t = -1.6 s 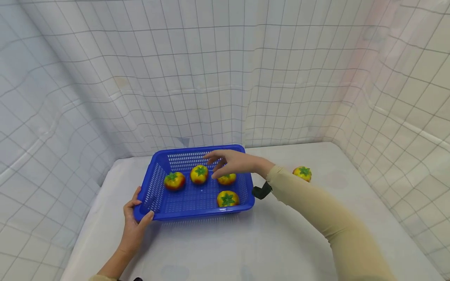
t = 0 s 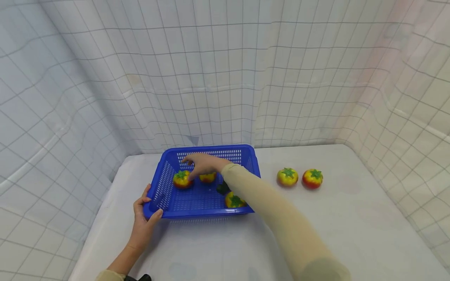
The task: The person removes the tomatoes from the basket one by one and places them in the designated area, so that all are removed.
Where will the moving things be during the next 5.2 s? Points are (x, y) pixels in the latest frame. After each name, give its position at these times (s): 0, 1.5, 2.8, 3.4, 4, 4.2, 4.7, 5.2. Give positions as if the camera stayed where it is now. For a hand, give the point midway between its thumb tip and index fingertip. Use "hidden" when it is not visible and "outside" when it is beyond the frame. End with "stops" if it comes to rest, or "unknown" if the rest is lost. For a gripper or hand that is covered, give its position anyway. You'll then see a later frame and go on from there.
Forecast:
yellow-red tomato with green stem: (183, 180) (181, 180) (181, 173) (191, 167) (207, 165) (212, 164) (230, 162) (250, 156)
right hand: (178, 171) (174, 179) (173, 174) (182, 167) (199, 165) (203, 164) (221, 162) (240, 155)

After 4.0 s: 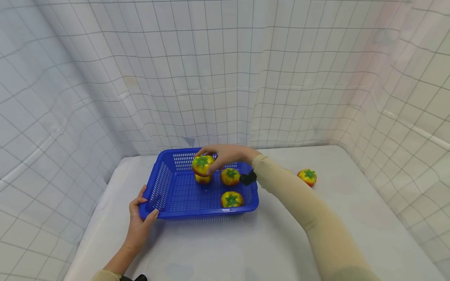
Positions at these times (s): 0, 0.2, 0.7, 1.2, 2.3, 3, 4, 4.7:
yellow-red tomato with green stem: (203, 165) (207, 164) (225, 162) (245, 156) (283, 157) (300, 156) (324, 158) (331, 167)
right hand: (195, 165) (199, 164) (217, 162) (236, 155) (274, 155) (293, 155) (315, 158) (323, 167)

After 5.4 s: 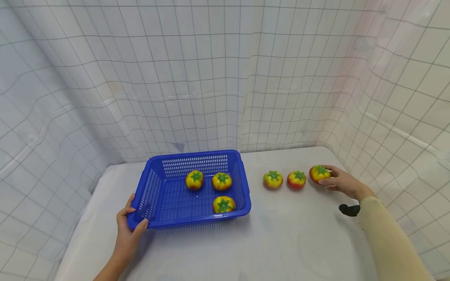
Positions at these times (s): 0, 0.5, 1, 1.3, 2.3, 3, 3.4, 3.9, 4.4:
right hand: (313, 174) (313, 175) (312, 176) (312, 176) (312, 177) (320, 176) (324, 171) (317, 160) (287, 157)

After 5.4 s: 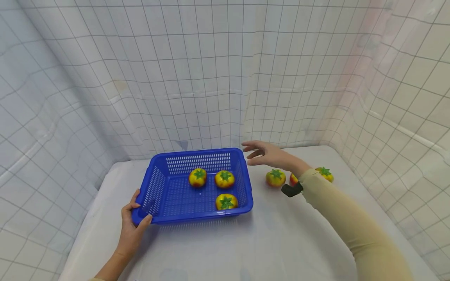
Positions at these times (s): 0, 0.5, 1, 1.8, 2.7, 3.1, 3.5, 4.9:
right hand: (237, 153) (215, 158) (198, 161) (194, 169) (192, 175) (190, 178) (189, 179) (186, 177)

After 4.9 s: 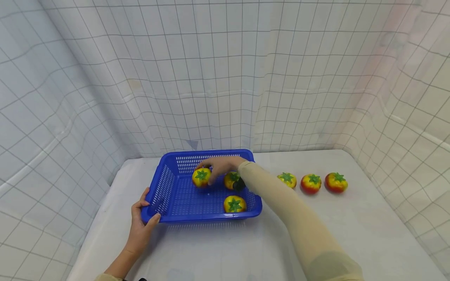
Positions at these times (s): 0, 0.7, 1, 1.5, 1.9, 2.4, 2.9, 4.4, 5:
yellow-red tomato with green stem: (202, 177) (209, 165) (217, 162) (234, 158) (252, 158) (272, 165) (284, 179) (291, 208) (292, 209)
right hand: (195, 177) (201, 164) (209, 161) (227, 158) (244, 158) (265, 165) (277, 178) (285, 207) (284, 206)

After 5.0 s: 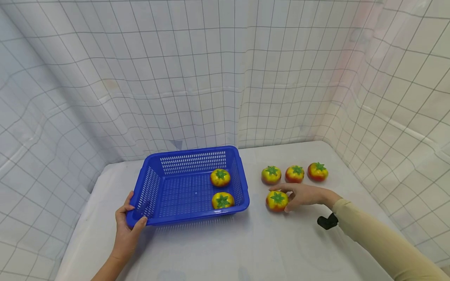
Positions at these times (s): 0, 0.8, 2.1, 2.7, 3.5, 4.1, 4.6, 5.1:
right hand: (270, 199) (270, 200) (278, 198) (283, 184) (256, 167) (227, 164) (218, 162) (211, 163)

